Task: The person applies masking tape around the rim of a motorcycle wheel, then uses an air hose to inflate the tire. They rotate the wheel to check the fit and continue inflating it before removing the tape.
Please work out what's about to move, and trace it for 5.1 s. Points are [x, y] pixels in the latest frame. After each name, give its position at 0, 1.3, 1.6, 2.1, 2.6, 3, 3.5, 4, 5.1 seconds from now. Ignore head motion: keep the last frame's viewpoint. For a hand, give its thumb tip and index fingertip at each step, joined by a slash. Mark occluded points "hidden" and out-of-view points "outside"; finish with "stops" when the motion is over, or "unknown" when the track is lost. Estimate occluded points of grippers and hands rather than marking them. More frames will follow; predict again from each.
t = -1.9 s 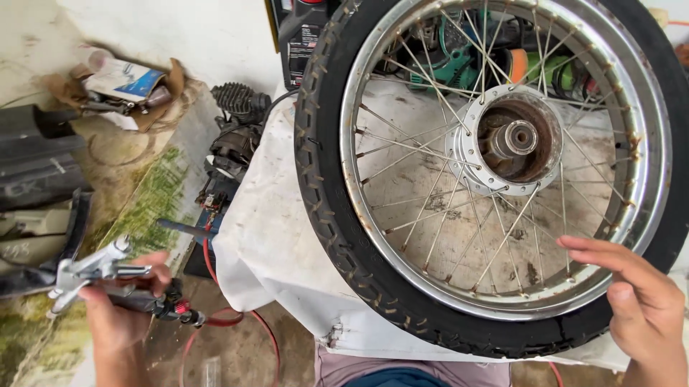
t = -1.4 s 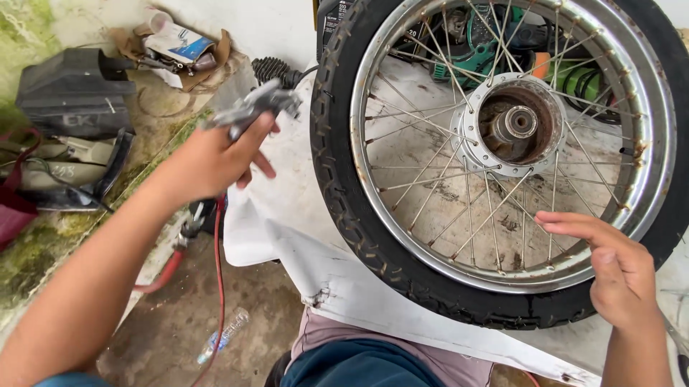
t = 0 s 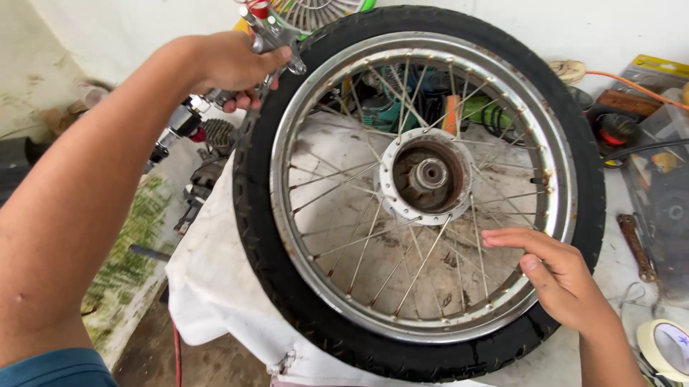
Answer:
silver air spray gun with red hose: [271, 38] [482, 44] [563, 68] [596, 159] [600, 219] [575, 247] [564, 267] [566, 270] [563, 279]
left hand: [291, 53]/[268, 88] [524, 39]/[480, 63] [570, 85]/[514, 98] [597, 178]/[537, 176] [599, 239]/[534, 228] [579, 265]/[522, 248] [566, 286]/[510, 271] [564, 292]/[524, 280] [569, 297]/[512, 294]
right hand: [524, 257]/[489, 244] [630, 218]/[598, 213] [610, 193]/[596, 185] [604, 206]/[589, 192] [600, 228]/[587, 211] [596, 238]/[586, 221] [598, 245]/[588, 228] [596, 245]/[584, 230] [583, 260]/[578, 241]

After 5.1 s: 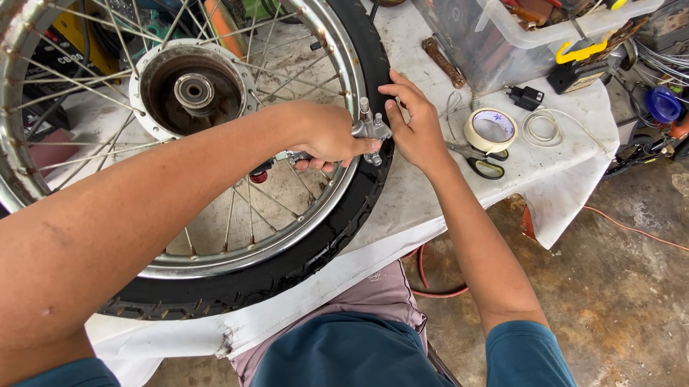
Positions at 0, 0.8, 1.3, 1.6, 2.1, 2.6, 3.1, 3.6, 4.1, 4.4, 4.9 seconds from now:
silver air spray gun with red hose: [367, 129] [350, 146] [349, 141] [336, 177] [319, 215] [316, 207] [298, 218] [275, 265] [138, 306] [193, 296] [219, 287]
left hand: [377, 142]/[342, 168] [363, 163]/[326, 188] [359, 159]/[327, 184] [346, 194]/[309, 215] [322, 226]/[290, 241] [322, 223]/[291, 237] [300, 235]/[278, 249] [274, 277]/[248, 295] [154, 313]/[133, 348] [202, 304]/[182, 333] [225, 297]/[216, 301]
right hand: [391, 102]/[378, 87] [362, 218]/[357, 171] [383, 212]/[367, 165] [361, 257]/[349, 202] [357, 249]/[344, 210] [366, 234]/[349, 204] [361, 244]/[343, 217] [350, 250]/[334, 225] [303, 280]/[288, 255] [288, 279]/[274, 255] [292, 272]/[278, 255]

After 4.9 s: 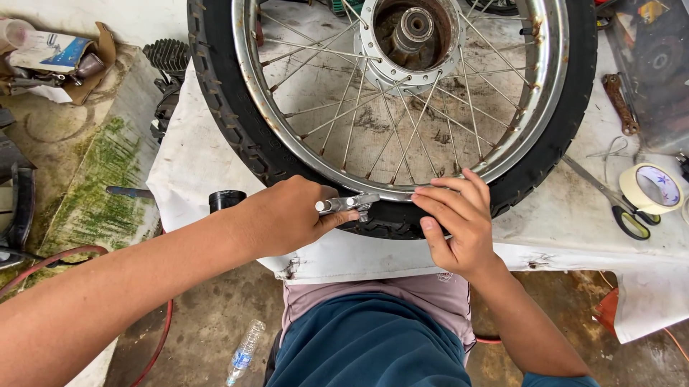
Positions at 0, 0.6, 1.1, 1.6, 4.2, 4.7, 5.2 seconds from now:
silver air spray gun with red hose: [347, 204] [348, 206] [263, 167] [201, 75] hidden outside outside
left hand: [354, 214]/[333, 216] [352, 213]/[336, 216] [276, 175]/[258, 192] [225, 90]/[192, 125] unknown
right hand: [425, 219]/[411, 200] [419, 223]/[407, 208] [356, 224]/[349, 205] [339, 207]/[334, 192] [654, 133]/[631, 123] [582, 141]/[565, 132] [574, 146]/[559, 136]

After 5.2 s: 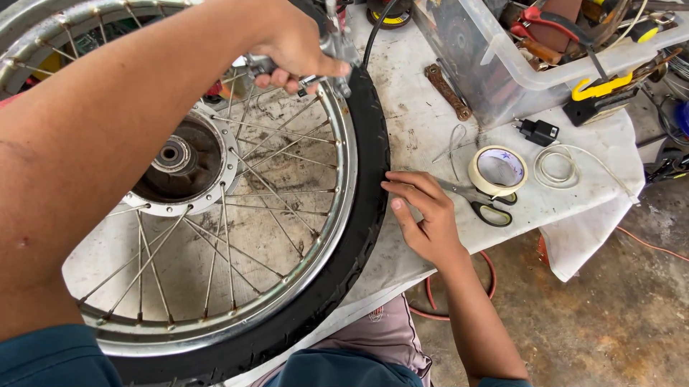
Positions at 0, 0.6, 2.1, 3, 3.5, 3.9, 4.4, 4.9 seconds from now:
silver air spray gun with red hose: [335, 48] [358, 94] [359, 206] [348, 223] [341, 235] [323, 254] [339, 238] [286, 287]
left hand: [348, 74]/[297, 89] [371, 118]/[315, 130] [353, 223]/[310, 234] [350, 239]/[307, 247] [340, 249]/[305, 245] [320, 270]/[291, 265] [338, 249]/[309, 246] [287, 301]/[254, 312]
right hand: [395, 198]/[383, 187] [397, 205]/[385, 193] [367, 245]/[359, 236] [361, 256]/[354, 246] [354, 264]/[350, 251] [354, 267]/[349, 250] [357, 266]/[354, 246] [321, 337]/[321, 274]

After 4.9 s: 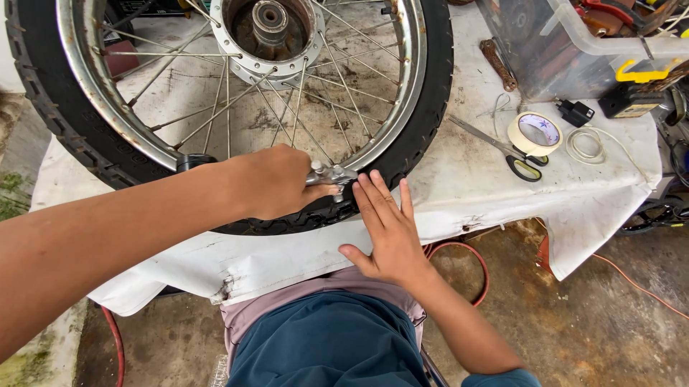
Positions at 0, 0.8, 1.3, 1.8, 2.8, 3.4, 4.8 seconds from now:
silver air spray gun with red hose: [328, 176] [355, 161] [295, 194] [320, 191] [327, 189] [373, 150] [55, 80]
left hand: [328, 186]/[291, 195] [354, 169]/[319, 181] [296, 200]/[259, 215] [320, 199]/[288, 209] [326, 200]/[303, 197] [388, 163]/[348, 186] [92, 94]/[92, 156]
right hand: [346, 236]/[358, 180] [429, 165]/[420, 132] [362, 211]/[358, 182] [358, 213]/[353, 187] [371, 213]/[371, 171] [427, 162]/[418, 131] [204, 135]/[193, 117]

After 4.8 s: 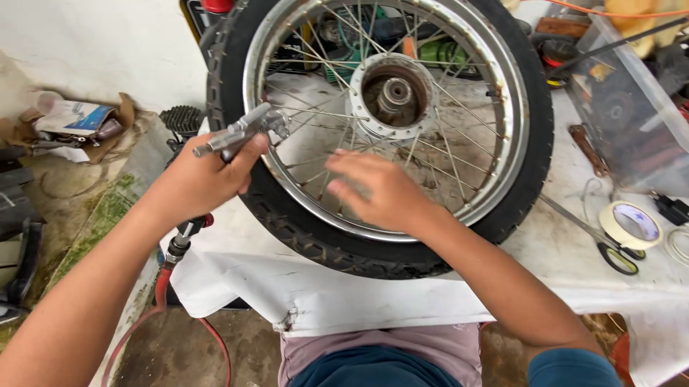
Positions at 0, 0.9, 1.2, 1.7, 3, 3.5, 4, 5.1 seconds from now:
silver air spray gun with red hose: [245, 129] outside outside outside [164, 242] [160, 254] hidden hidden
roll of cream masking tape: [631, 225] [631, 225] [631, 225] [631, 225] hidden hidden hidden [614, 213]
left hand: [265, 142]/[249, 187] outside outside outside [172, 238]/[154, 247] [175, 251]/[146, 264] [157, 268]/[126, 280] [528, 172]/[539, 152]
right hand: [333, 183]/[326, 167] [437, 11]/outside [415, 12]/outside outside unknown

